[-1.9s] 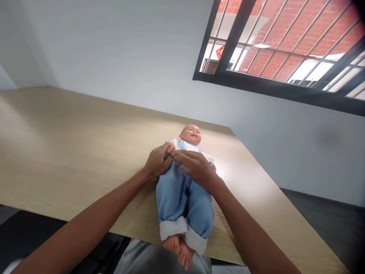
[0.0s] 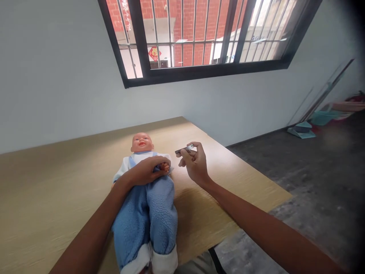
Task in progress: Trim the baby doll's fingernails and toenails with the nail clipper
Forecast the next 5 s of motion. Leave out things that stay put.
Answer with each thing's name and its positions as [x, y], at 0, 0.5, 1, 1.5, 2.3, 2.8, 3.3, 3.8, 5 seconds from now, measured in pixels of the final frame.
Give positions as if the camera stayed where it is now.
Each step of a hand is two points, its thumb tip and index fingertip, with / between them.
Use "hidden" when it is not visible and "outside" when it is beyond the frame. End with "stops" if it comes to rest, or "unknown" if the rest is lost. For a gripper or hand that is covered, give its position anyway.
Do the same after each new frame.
metal nail clipper: [184, 151] [171, 166] [169, 166] [170, 161] [167, 166] [165, 166] [165, 166] [161, 165] [166, 162]
left hand: [168, 171]/[171, 170] [166, 163]/[171, 159] [166, 163]/[170, 158] [167, 163]/[172, 158] [165, 162]/[172, 154] [163, 163]/[171, 158] [161, 165]/[171, 159] [161, 165]/[169, 163] [164, 159]/[171, 161]
right hand: [182, 148]/[188, 147] [166, 173]/[171, 166] [166, 170]/[169, 167] [166, 163]/[171, 159] [162, 169]/[166, 165] [164, 165]/[163, 165] [164, 164]/[163, 167] [161, 164]/[162, 166] [165, 164]/[166, 163]

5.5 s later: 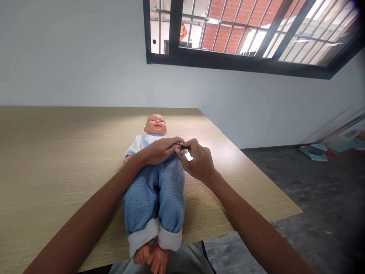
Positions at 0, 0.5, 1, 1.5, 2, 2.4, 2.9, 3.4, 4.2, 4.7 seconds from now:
metal nail clipper: [185, 148] [185, 140] [193, 134] [183, 146] [181, 147] [183, 144] [188, 140] [184, 144] stops
left hand: [180, 147]/[186, 148] [180, 146]/[181, 151] [181, 146]/[183, 151] [179, 147]/[182, 150] [179, 146]/[180, 151] [180, 147]/[180, 151] [179, 152]/[180, 154] [179, 153]/[180, 156] stops
right hand: [179, 150]/[184, 149] [180, 140]/[187, 142] [186, 133]/[193, 135] [178, 150]/[184, 147] [178, 149]/[182, 149] [175, 145]/[184, 143] [179, 142]/[185, 142] [178, 152]/[183, 147] [179, 149]/[183, 149] [178, 153]/[182, 147]

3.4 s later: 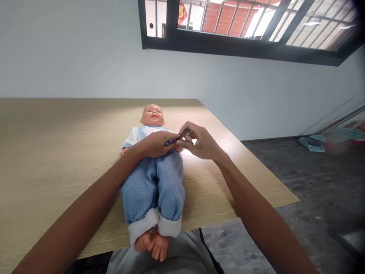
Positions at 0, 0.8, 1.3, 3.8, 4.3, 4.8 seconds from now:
metal nail clipper: [182, 135] [184, 136] [185, 134] [168, 258] [168, 260] [167, 262]
left hand: [177, 144]/[178, 147] [177, 145]/[179, 148] [179, 146]/[179, 149] [163, 239]/[160, 247] [158, 236]/[154, 249] [157, 237]/[161, 228]
right hand: [176, 143]/[182, 138] [177, 140]/[182, 140] [177, 144]/[180, 138] outside/[164, 235] unknown

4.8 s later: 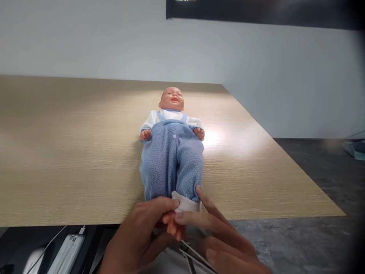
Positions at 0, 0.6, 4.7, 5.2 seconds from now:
left hand: [176, 224]/[181, 217] [181, 240]/[190, 209] [173, 229]/[186, 212] [175, 232]/[189, 215]
right hand: [204, 253]/[187, 264] outside/[191, 254] unknown

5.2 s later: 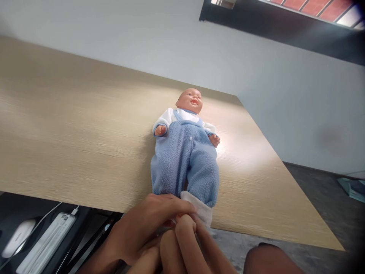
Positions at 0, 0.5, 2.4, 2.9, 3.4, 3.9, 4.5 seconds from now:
metal nail clipper: hidden [204, 231] [187, 177] [199, 208] [199, 211] [202, 216] [222, 214]
left hand: [188, 234]/[199, 219] [184, 230]/[195, 232] unknown

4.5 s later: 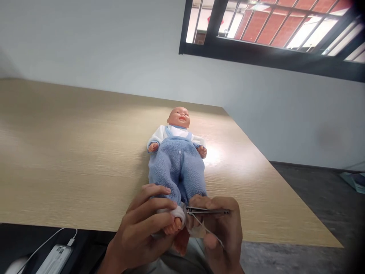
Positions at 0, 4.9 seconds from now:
metal nail clipper: [202, 215] [176, 250]
left hand: [175, 221]/[175, 224] [181, 226]/[175, 224]
right hand: [211, 241]/[210, 212] [177, 242]/[179, 266]

